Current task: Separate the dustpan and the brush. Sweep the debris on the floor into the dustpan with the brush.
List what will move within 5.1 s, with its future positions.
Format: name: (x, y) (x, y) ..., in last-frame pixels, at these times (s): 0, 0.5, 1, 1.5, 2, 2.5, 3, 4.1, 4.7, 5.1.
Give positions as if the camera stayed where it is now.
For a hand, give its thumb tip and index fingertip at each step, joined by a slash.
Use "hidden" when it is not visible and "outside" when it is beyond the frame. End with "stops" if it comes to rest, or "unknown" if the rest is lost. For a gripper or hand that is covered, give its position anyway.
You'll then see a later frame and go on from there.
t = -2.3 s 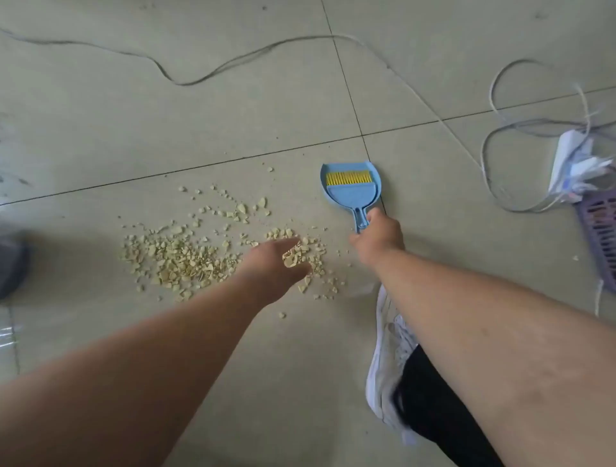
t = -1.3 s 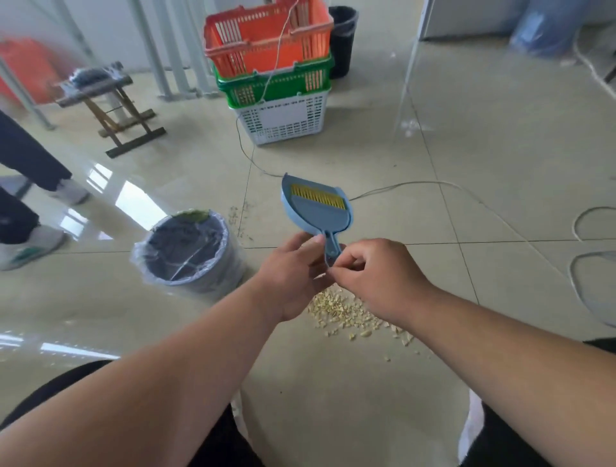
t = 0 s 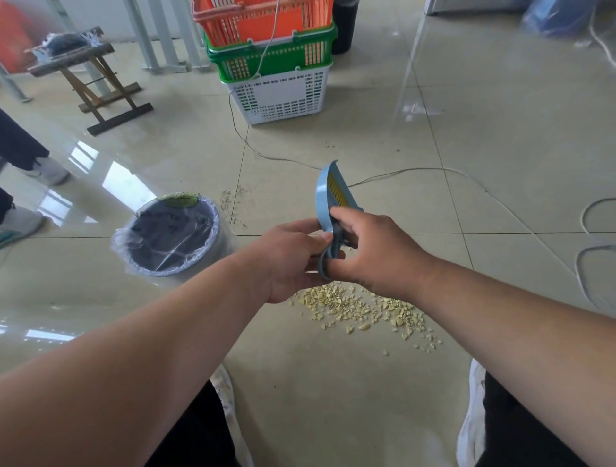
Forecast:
small blue dustpan: (330, 199) (319, 196) (309, 226) (349, 302) (363, 326) (361, 337) (347, 332) (317, 336) (313, 316) (297, 348)
blue hand brush with yellow bristles: (339, 199) (336, 199) (339, 235) (407, 300) (469, 334) (438, 320) (448, 331) (403, 357) (391, 325) (355, 352)
left hand: (328, 241)/(341, 231) (317, 230)/(328, 219) (297, 265)/(312, 262) (318, 306)/(322, 315) (337, 323)/(332, 329) (337, 333)/(334, 335) (321, 330)/(318, 333) (290, 332)/(287, 336) (286, 325)/(287, 334) (270, 349)/(271, 366)
right hand: (317, 259)/(325, 232) (351, 226)/(338, 191) (355, 236)/(354, 225) (423, 297)/(418, 294) (478, 340)/(477, 338) (443, 330)/(444, 329) (456, 330)/(455, 333) (409, 345)/(410, 346) (409, 317)/(406, 315) (367, 350)/(366, 348)

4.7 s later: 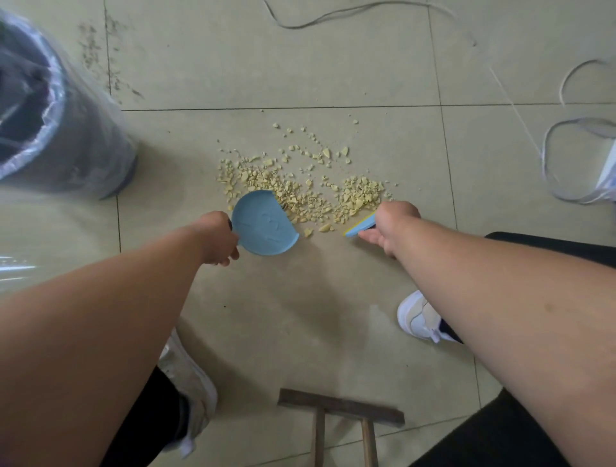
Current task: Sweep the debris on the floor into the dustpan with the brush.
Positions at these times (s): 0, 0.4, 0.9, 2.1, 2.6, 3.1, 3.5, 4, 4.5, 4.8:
small blue dustpan: (264, 223) (248, 265) (244, 254) (187, 259) (200, 235) (214, 210) (197, 236) (197, 214) (175, 202) (198, 198)
blue hand brush with yellow bristles: (361, 225) (320, 261) (343, 213) (280, 226) (232, 212) (304, 197) (248, 234) (277, 189) (211, 170) (268, 172)
left hand: (229, 239)/(231, 249) (211, 271)/(216, 291) (209, 263)/(207, 285) (153, 269)/(154, 283) unknown
right hand: (383, 216)/(379, 213) (334, 258)/(332, 255) (353, 210)/(355, 209) (296, 223)/(293, 225) (247, 211)/(246, 204) (320, 200)/(316, 200) (264, 233)/(262, 235) (291, 188)/(291, 188) (229, 176)/(228, 172) (288, 176)/(288, 178)

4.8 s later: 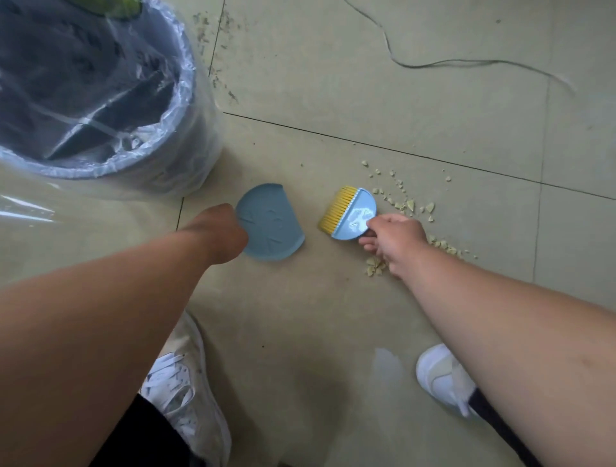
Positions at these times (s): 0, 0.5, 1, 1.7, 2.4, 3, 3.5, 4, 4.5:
small blue dustpan: (269, 222) (249, 230) (254, 186) (326, 210) (320, 161) (340, 205) (380, 154) (376, 158) (337, 174)
blue hand brush with yellow bristles: (349, 213) (349, 220) (309, 167) (413, 228) (370, 139) (413, 219) (497, 154) (438, 196) (437, 180)
left hand: (233, 236)/(233, 235) (220, 243)/(215, 242) (233, 217)/(232, 208) (290, 222)/(295, 229) (286, 172)/(292, 171) (305, 217)/(309, 214) (362, 165)/(350, 156) (349, 172)/(343, 164) (310, 185)/(306, 178)
right hand: (370, 223)/(369, 225) (370, 231)/(369, 229) (328, 179)/(327, 178) (424, 246)/(418, 248) (384, 153)/(378, 154) (423, 237)/(418, 233) (511, 170)/(502, 167) (436, 222)/(429, 210) (442, 216)/(436, 194)

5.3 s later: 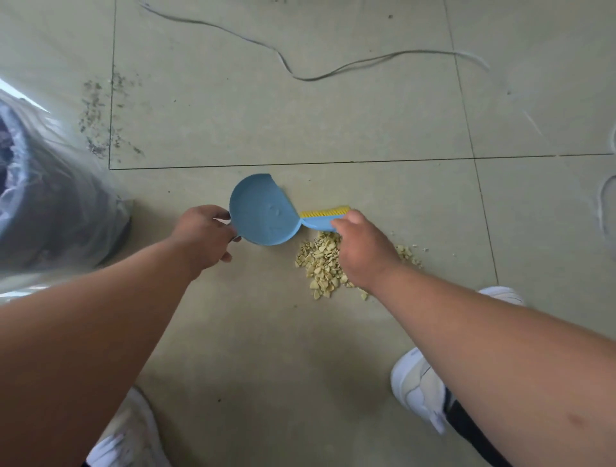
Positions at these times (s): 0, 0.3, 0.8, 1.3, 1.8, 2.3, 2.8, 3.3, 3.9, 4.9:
small blue dustpan: (263, 210) (257, 201) (254, 207) (315, 185) (351, 185) (314, 215) (328, 206) (266, 240) (252, 259) (282, 265)
blue hand brush with yellow bristles: (324, 219) (405, 187) (306, 210) (440, 165) (417, 190) (413, 210) (453, 240) (369, 241) (384, 245) (336, 237)
left hand: (235, 225)/(232, 217) (228, 215)/(227, 207) (226, 221)/(226, 215) (286, 193)/(293, 190) (319, 189)/(326, 184) (284, 223)/(285, 217) (297, 216)/(301, 213) (226, 252)/(238, 243) (213, 266)/(225, 259) (242, 268)/(253, 268)
right hand: (351, 240)/(339, 230) (428, 209)/(421, 194) (324, 231)/(318, 229) (463, 187)/(453, 175) (416, 218)/(414, 210) (425, 245)/(419, 220) (440, 255)/(451, 255) (372, 263)/(374, 258) (377, 267)/(387, 252) (339, 261)/(338, 250)

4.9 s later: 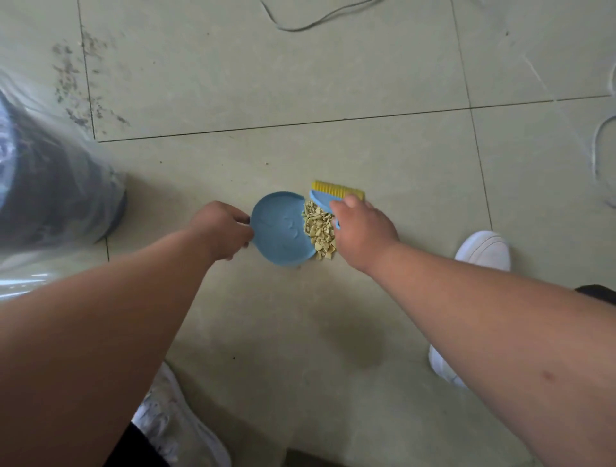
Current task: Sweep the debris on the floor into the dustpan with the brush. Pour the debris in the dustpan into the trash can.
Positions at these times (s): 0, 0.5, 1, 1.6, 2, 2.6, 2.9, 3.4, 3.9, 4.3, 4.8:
small blue dustpan: (282, 228) (253, 225) (272, 223) (288, 230) (286, 235) (291, 243) (294, 241) (342, 207) (342, 88) outside outside
blue hand brush with yellow bristles: (334, 196) (357, 173) (315, 214) (338, 210) (314, 212) (325, 226) (305, 226) (409, 158) outside hidden outside
pile of pale yellow debris flakes: (322, 229) (334, 228) (323, 245) (323, 235) (306, 240) (302, 245) (300, 244) (351, 201) (348, 95) (74, 39) outside
left hand: (244, 233)/(254, 233) (214, 229)/(225, 226) (231, 230)/(244, 229) (247, 235)/(261, 235) (249, 238)/(260, 237) (253, 244)/(267, 240) (258, 244)/(269, 246) (298, 217)/(303, 212) (207, 129)/(206, 161) outside outside
right hand: (339, 221)/(336, 210) (370, 194)/(368, 185) (346, 237)/(326, 222) (352, 249)/(341, 223) (340, 245)/(329, 215) (328, 263)/(322, 238) (315, 247)/(314, 231) (433, 129)/(431, 137) unknown

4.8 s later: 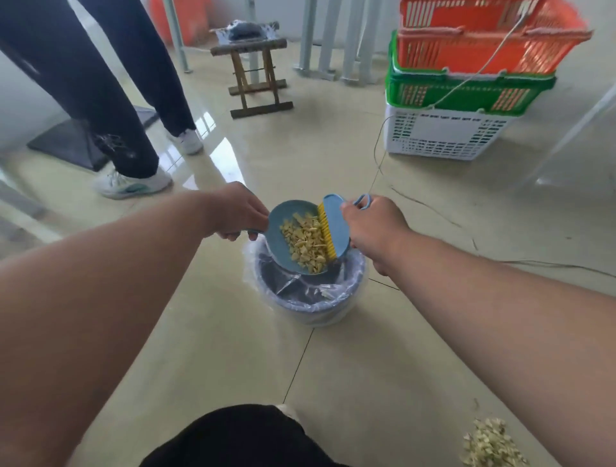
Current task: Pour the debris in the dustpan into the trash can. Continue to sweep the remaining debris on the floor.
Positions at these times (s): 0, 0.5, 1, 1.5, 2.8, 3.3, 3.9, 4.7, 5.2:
small blue dustpan: (299, 237) (297, 235) (383, 232) (544, 321) (418, 372) (400, 373) (383, 358) (436, 399) (463, 418)
blue hand brush with yellow bristles: (333, 227) (333, 253) (453, 246) (611, 343) (510, 387) (475, 412) (442, 342) outside (542, 445)
pile of pale yellow debris flakes: (305, 241) (305, 269) (305, 269) (305, 269) (305, 269) (305, 269) (305, 269) hidden hidden
pile of pale yellow debris flakes: (492, 445) (492, 445) (492, 445) (492, 445) (492, 445) (492, 445) (492, 445) (492, 445) (502, 455)
left hand: (265, 227)/(268, 231) (267, 230)/(281, 220) (344, 228)/(343, 235) (501, 317)/(494, 324) (390, 359)/(389, 369) (373, 360)/(373, 367) (354, 355)/(342, 370) (412, 383)/(408, 375) (440, 397)/(438, 392)
right hand: (346, 203)/(348, 219) (347, 237)/(341, 251) (494, 223)/(476, 234) outside (519, 403)/(513, 382) (486, 439)/(470, 419) (448, 360)/(435, 347) outside outside/(535, 444)

